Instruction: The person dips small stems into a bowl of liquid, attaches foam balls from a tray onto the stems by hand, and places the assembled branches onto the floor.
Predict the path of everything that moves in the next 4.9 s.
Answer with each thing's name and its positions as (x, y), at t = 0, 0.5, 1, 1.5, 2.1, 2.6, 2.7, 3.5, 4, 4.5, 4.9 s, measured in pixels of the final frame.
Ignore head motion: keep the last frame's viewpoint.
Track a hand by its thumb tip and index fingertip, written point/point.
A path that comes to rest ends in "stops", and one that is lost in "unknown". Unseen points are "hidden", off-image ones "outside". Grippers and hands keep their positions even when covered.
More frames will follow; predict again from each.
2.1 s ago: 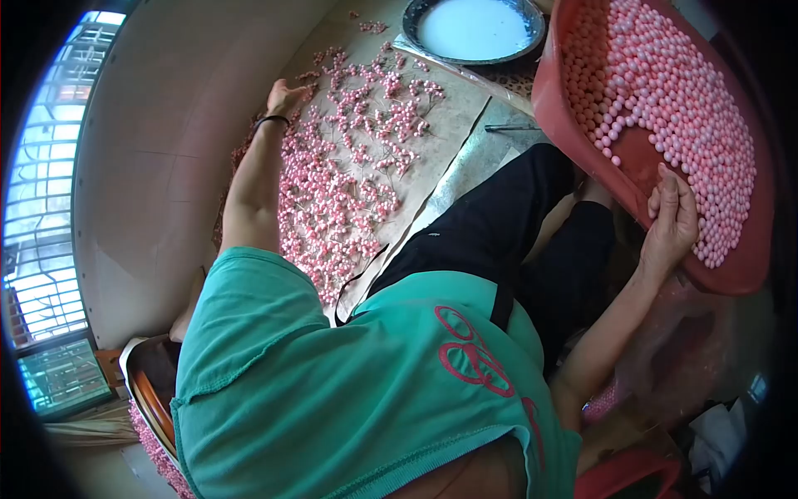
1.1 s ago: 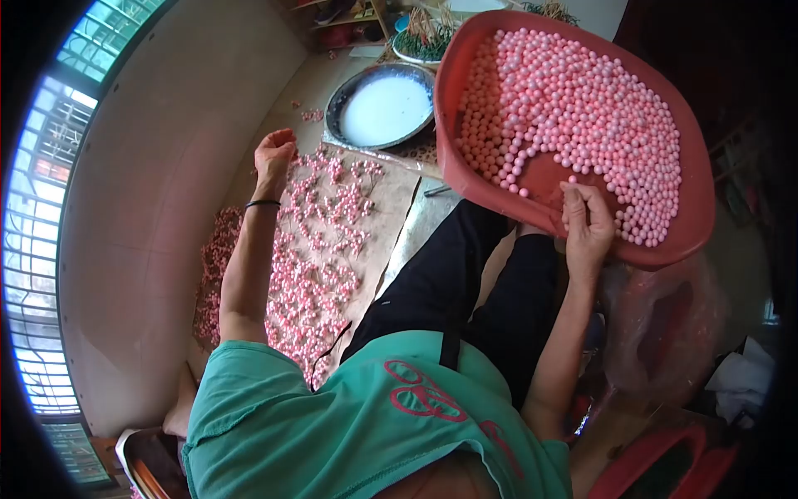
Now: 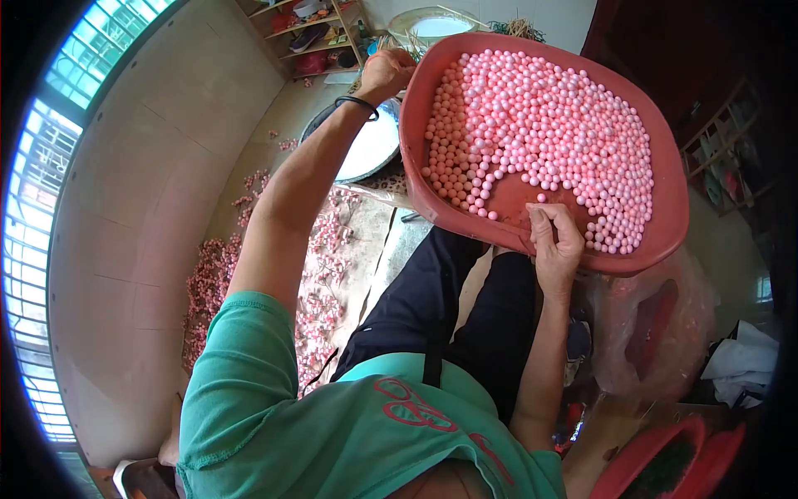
green branched stem: hidden hidden hidden (402, 74) (374, 106) hidden hidden hidden hidden hidden (345, 140)
left hand: (419, 69)/(412, 68) (402, 61)/(402, 64) (401, 82)/(396, 76) (403, 82)/(396, 83) (373, 96)/(374, 91) (354, 124)/(352, 126) (355, 126)/(354, 128) (354, 129)/(352, 128) (351, 133)/(350, 129) (345, 129)/(338, 130) (346, 133)/(343, 131)

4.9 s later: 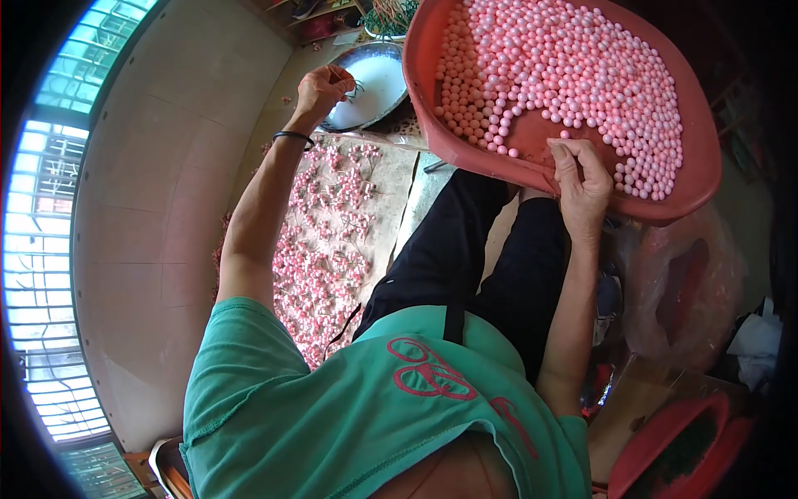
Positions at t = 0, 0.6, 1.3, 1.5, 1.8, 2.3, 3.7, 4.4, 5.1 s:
green branched stem: (353, 90) (350, 94) (332, 71) (342, 35) hidden hidden (514, 74) (491, 80) (506, 117)
left hand: (352, 82)/(350, 81) (349, 85)/(345, 87) (335, 55)/(338, 53) (337, 30)/(339, 25) (440, 34)/(456, 29) (523, 123)/(534, 115) (511, 90)/(528, 77) (494, 91)/(498, 79) (524, 120)/(528, 124)
right hand: (557, 146)/(556, 145) (558, 146)/(556, 144) (558, 145)/(558, 144) (561, 146)/(558, 145) (562, 135)/(540, 141) (549, 131)/(535, 151) (521, 139)/(513, 149) (577, 140)/(574, 134) (558, 131)/(571, 130)

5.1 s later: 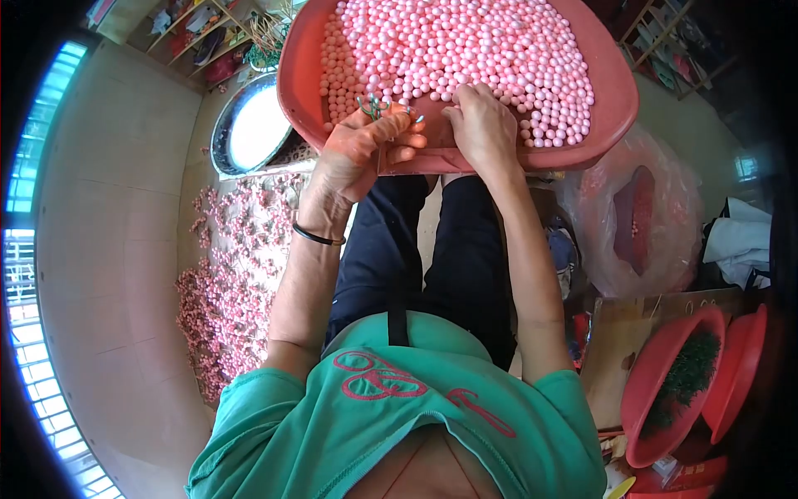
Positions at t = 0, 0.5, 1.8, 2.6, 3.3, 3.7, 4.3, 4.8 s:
green branched stem: (382, 115) (397, 119) (398, 115) (395, 116) (396, 111) (387, 111) (397, 112) (402, 113)
pink foam ball: hidden (448, 99) (418, 111) (416, 112) (421, 104) (424, 122) (435, 131) (440, 136)
pink foam ball: hidden hidden hidden (439, 110) (434, 114) (432, 116) (439, 123) (442, 128)
left hand: (400, 111)/(407, 114) (420, 122)/(416, 125) (418, 121)/(411, 123) (418, 121)/(412, 120) (413, 111)/(416, 115) (408, 110)/(420, 118) (420, 117)/(422, 126) (425, 119)/(417, 131)
right hand: (449, 109)/(462, 104) (449, 95)/(451, 98) (442, 95)/(457, 90) (442, 106)/(444, 111) (440, 111)/(442, 113) (444, 114)/(446, 116) (458, 103)/(460, 103) (466, 98)/(465, 103)

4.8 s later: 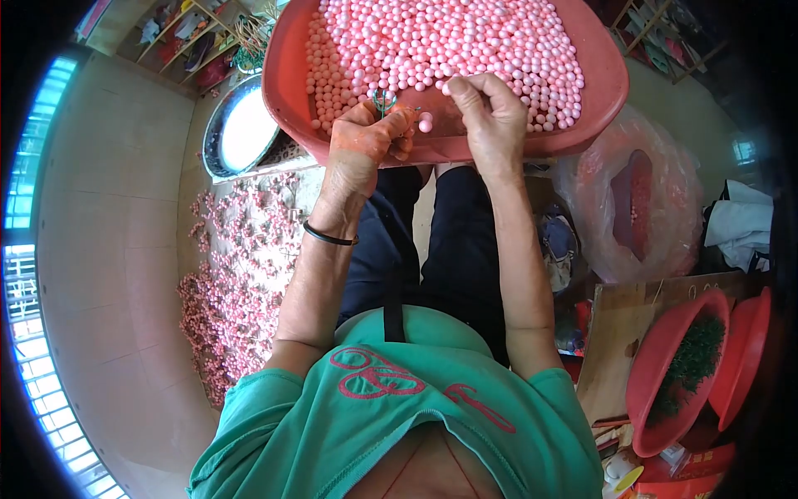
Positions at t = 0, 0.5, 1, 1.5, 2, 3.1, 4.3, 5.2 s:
green branched stem: (385, 105) (389, 108) (394, 105) (395, 106) (401, 115) (376, 109) (386, 115) (374, 113)
pink foam ball: (425, 126) (427, 127) (427, 117) (425, 112) (419, 108) (359, 92) (381, 99) (359, 100)
pink foam ball: (426, 117) (430, 116) (433, 115) (432, 117) hidden (372, 88) (388, 94) (366, 93)
pink foam ball: (446, 89) (423, 102) (427, 97) (428, 97) (413, 91) (380, 98) (399, 106) (380, 102)
pink foam ball: hidden hidden hidden hidden hidden hidden (420, 106) (396, 100)
left hand: (409, 110)/(402, 122) (416, 112)/(416, 118) (393, 115)/(412, 111) (379, 111)/(399, 115) (400, 120)/(409, 103) (396, 107)/(401, 108) (415, 115)/(405, 123) (403, 111)/(399, 108)
right hand: (449, 85)/(448, 92) (424, 101)/(425, 106) (429, 93)/(429, 100) (429, 93)/(427, 102) (413, 86)/(416, 91) (442, 90)/(452, 88) (420, 106)/(428, 106) (437, 85)/(439, 88)

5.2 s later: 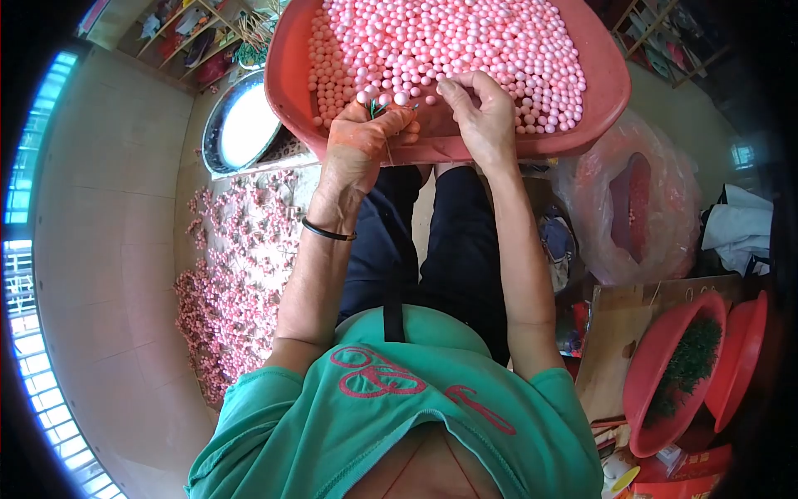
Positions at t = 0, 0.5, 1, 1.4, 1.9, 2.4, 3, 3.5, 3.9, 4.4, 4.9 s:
green branched stem: (378, 111) (380, 112) (381, 107) (376, 103) (378, 107) (382, 107) (394, 111) (398, 113) (402, 114) (411, 114) (414, 116)
pink foam ball: (400, 99) (402, 100) (410, 91) (409, 98) (417, 109) (422, 111) (438, 123) (439, 129) (441, 132) (446, 123) (443, 118)
pink foam ball: hidden (454, 86) (423, 103) (420, 105) (426, 110) (430, 113) hidden hidden hidden hidden hidden
left hand: (407, 109)/(403, 106) (411, 109)/(405, 105) (405, 104)/(406, 106) (393, 95)/(404, 106) (399, 101)/(402, 107) (405, 105)/(406, 110) (417, 115)/(414, 117) (419, 117)/(416, 122) (427, 118)/(419, 127) (428, 126)/(424, 121) (422, 121)/(418, 114)
right hand: (441, 84)/(444, 87) (456, 80)/(454, 86) (426, 97)/(431, 100) (426, 97)/(426, 102) (426, 122)/(429, 114) (424, 119)/(434, 115) (439, 94)/(436, 96) (432, 103)/(437, 110) (430, 106)/(436, 113) (440, 98)/(439, 99) (436, 93)/(435, 94)

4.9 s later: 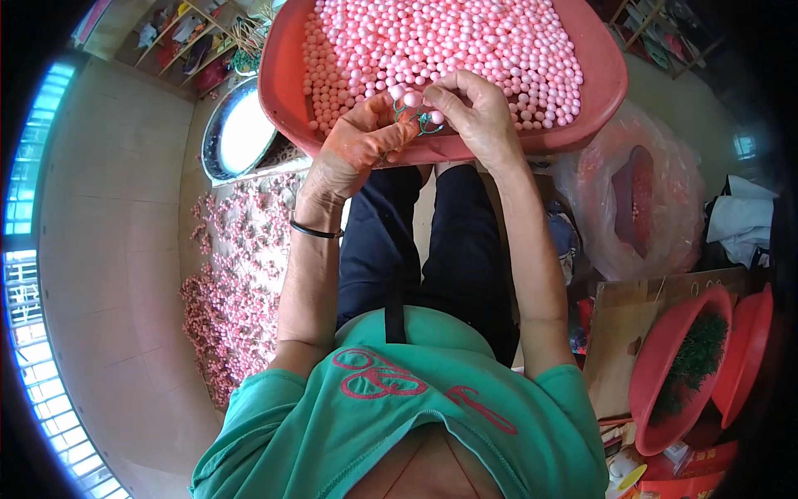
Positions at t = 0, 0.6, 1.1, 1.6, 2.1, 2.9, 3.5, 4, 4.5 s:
green branched stem: (407, 117) (386, 115) (374, 110) (378, 113) (389, 117) stops
pink foam ball: (424, 96) (405, 93) (385, 87) (388, 91) (402, 109) (408, 108) (410, 106) stops
pink foam ball: hidden hidden hidden (439, 90) (422, 105) (447, 91) (441, 96) (442, 102) (426, 114)
left hand: (415, 122)/(411, 115) (411, 116)/(413, 126) (391, 104)/(404, 115) (400, 113)/(409, 116) (408, 118)/(414, 123) (416, 119)/(418, 129) (419, 115)/(417, 124) (421, 117)/(419, 125) (419, 116)/(419, 137)
right hand: (428, 93)/(428, 94) (409, 65)/(407, 69) (405, 90)/(415, 85) (443, 89)/(442, 90) (427, 103)/(425, 103) (451, 89)/(453, 92) (441, 97)/(448, 100) (446, 99)/(450, 100) (430, 110)/(437, 114)

